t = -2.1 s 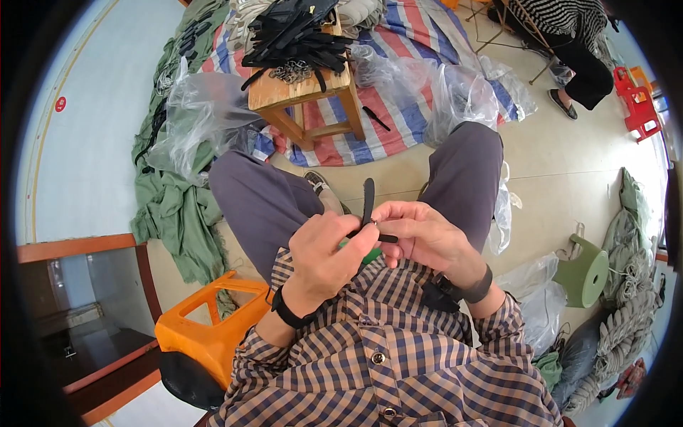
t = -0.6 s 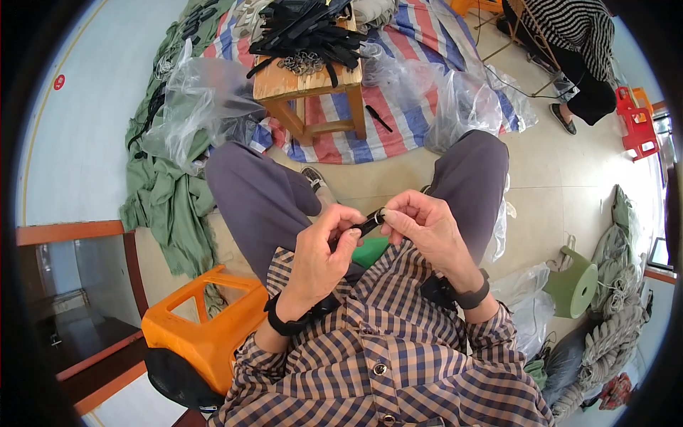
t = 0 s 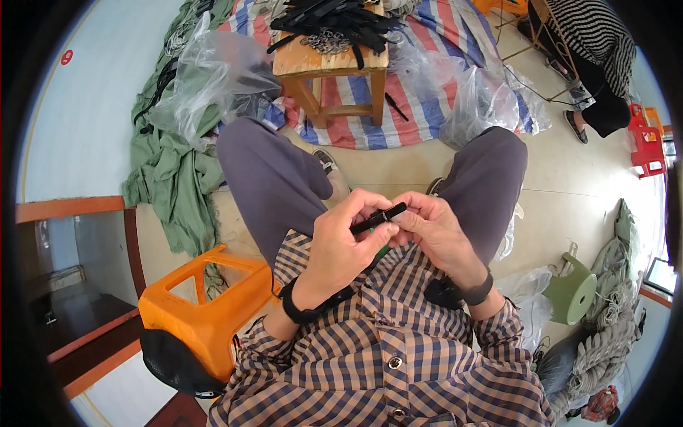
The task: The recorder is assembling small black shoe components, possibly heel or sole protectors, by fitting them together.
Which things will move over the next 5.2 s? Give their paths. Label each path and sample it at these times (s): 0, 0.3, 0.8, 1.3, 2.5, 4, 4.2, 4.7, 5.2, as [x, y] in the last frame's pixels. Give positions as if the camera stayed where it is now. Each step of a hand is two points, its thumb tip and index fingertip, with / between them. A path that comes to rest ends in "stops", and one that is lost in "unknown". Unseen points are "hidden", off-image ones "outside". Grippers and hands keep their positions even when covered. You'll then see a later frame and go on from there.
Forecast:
black shoe strap with metal buckle: [380, 218] [380, 220] [387, 212] [367, 208] [372, 210] [393, 222] [398, 217] [391, 213] [397, 211]
left hand: [387, 223]/[385, 204] [389, 223]/[383, 207] [378, 217]/[381, 203] [373, 211]/[377, 204] [382, 214]/[377, 202] [380, 204]/[393, 206] [391, 200]/[404, 211] [379, 198]/[396, 197] [385, 200]/[406, 202]
right hand: [398, 210]/[387, 210] [404, 207]/[399, 205] [408, 200]/[404, 201] [403, 199]/[404, 195] [400, 211]/[403, 222] [430, 194]/[417, 195] [452, 196]/[438, 196] [404, 223]/[406, 207] [413, 220]/[416, 194]

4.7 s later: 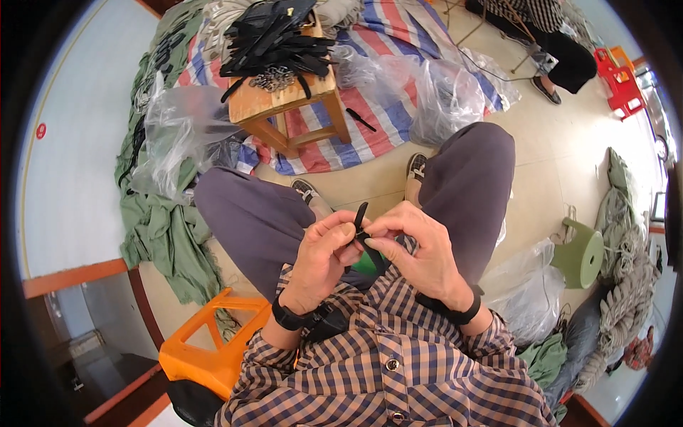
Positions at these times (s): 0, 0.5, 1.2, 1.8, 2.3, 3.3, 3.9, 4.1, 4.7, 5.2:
black shoe strap with metal buckle: [361, 235] [363, 233] [377, 251] [372, 251] [379, 244] [347, 224] [343, 223] [347, 221] [384, 243] [371, 238]
left hand: [347, 223]/[364, 218] [349, 226]/[372, 222] [368, 239]/[386, 246] [366, 242]/[382, 243] [366, 236]/[381, 232] [335, 217]/[350, 218] [327, 207]/[333, 225] [326, 212]/[344, 214] [371, 230]/[381, 227] [354, 218]/[374, 222]
right hand: [375, 242]/[372, 227] [381, 238]/[378, 213] [384, 223]/[382, 230] [382, 217]/[379, 228] [385, 210]/[381, 221] [363, 203]/[362, 216] [351, 210]/[358, 204] [356, 203]/[359, 203] [387, 209]/[380, 215] [383, 211]/[368, 206]

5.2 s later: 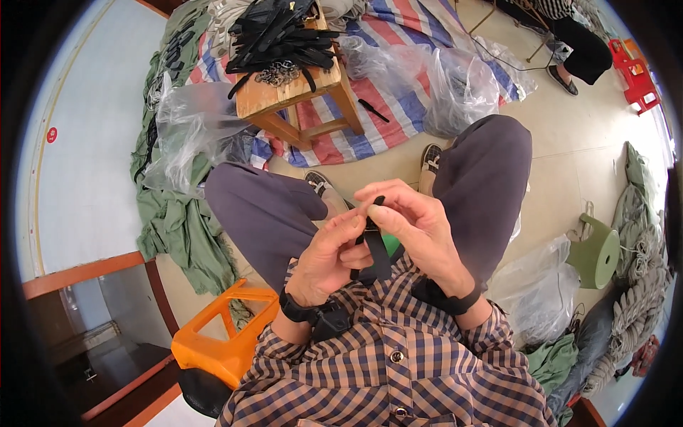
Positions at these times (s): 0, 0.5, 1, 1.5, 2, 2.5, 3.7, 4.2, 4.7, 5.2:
black shoe strap with metal buckle: [372, 232] [381, 231] [377, 229] [373, 222] [365, 216] [369, 215] [361, 219] [355, 223] [366, 214] [366, 213]
left hand: [355, 211]/[377, 215] [370, 217]/[384, 204] [365, 217]/[381, 215] [364, 210]/[373, 203] [371, 222]/[353, 208] [382, 221]/[364, 203] [372, 223]/[350, 210] [362, 229]/[341, 219] [370, 223]/[355, 214] [368, 222]/[357, 215]
right hand: [383, 205]/[369, 200] [388, 201]/[383, 211] [383, 195]/[381, 210] [373, 202]/[376, 192] [371, 201]/[374, 197] [377, 200]/[377, 194] [388, 192]/[372, 191] [378, 200]/[364, 195] [391, 190]/[374, 186] [389, 190]/[375, 184]

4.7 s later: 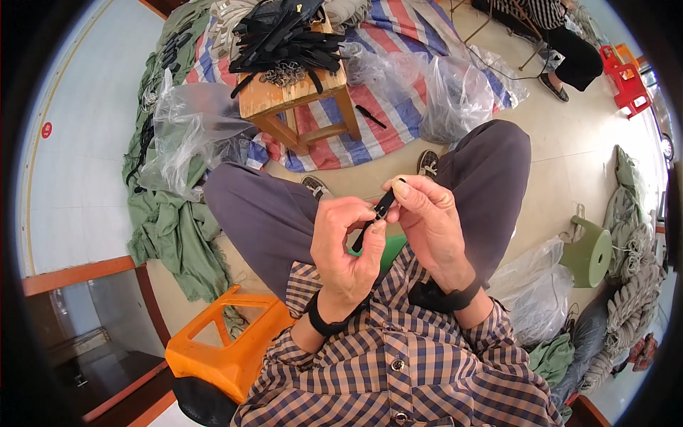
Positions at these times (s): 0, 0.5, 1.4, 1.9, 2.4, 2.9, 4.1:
left hand: [383, 221]/[369, 213] [380, 222]/[370, 214] [386, 224]/[381, 220] [376, 214]/[363, 200] [376, 213]/[368, 202] [383, 216]/[374, 208] [391, 220]/[375, 205]
right hand: [405, 189]/[387, 185] [402, 189]/[387, 183] [402, 187]/[388, 185] [391, 187]/[379, 184] [394, 184]/[380, 181] [400, 182]/[385, 180] [394, 185]/[384, 186]

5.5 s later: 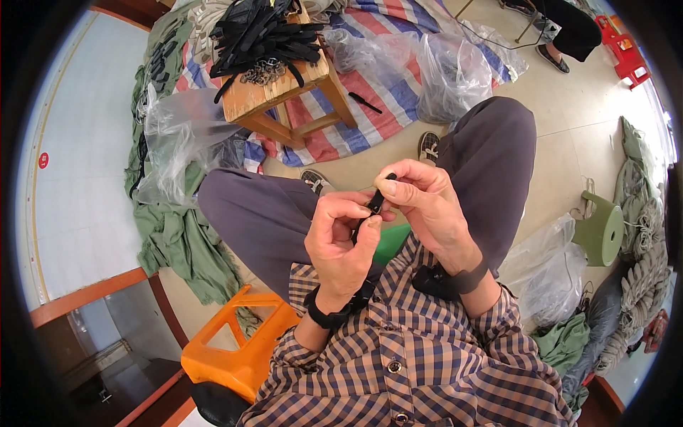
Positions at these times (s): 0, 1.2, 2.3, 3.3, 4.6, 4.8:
black shoe strap with metal buckle: [372, 208] [364, 206] [353, 204] [372, 206] [356, 214] [357, 220]
left hand: [377, 220]/[364, 211] [368, 210]/[357, 204] [361, 201]/[353, 197] [371, 212]/[365, 206] [363, 221]/[345, 219] [363, 227]/[348, 227]
right hand: [390, 184]/[379, 180] [381, 183]/[373, 179] [376, 203]/[369, 196] [382, 201]/[378, 189] [368, 213]/[365, 203] [369, 212]/[367, 201]

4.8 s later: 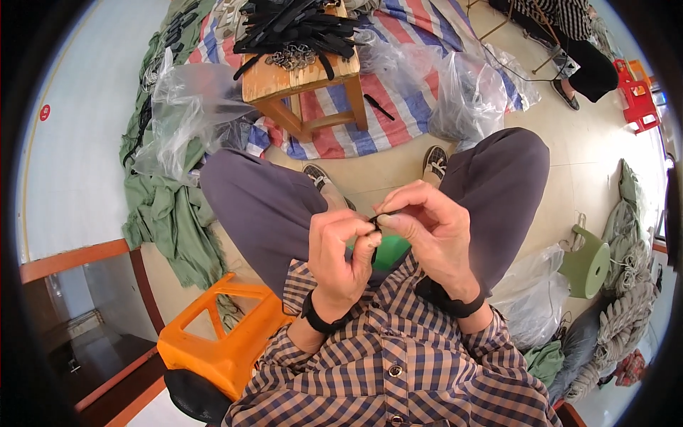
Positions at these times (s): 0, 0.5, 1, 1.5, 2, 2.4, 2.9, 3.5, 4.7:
black shoe strap with metal buckle: [375, 222] [363, 255] [355, 255] [364, 258] [356, 252] [349, 238] [365, 226] [378, 228] [376, 243]
left hand: [380, 230]/[364, 228] [377, 270]/[354, 266] [367, 260]/[340, 254] [382, 265]/[358, 276] [374, 263]/[348, 268] [361, 255]/[332, 230] [355, 240]/[350, 218] [373, 240]/[370, 212] [360, 230]/[380, 222]
right hand: [388, 216]/[387, 204] [370, 218]/[366, 215] [346, 228]/[368, 240] [365, 211]/[372, 241] [358, 211]/[361, 234] [358, 200]/[359, 215] [376, 206]/[370, 206] [395, 220]/[385, 202] [388, 194]/[372, 199]

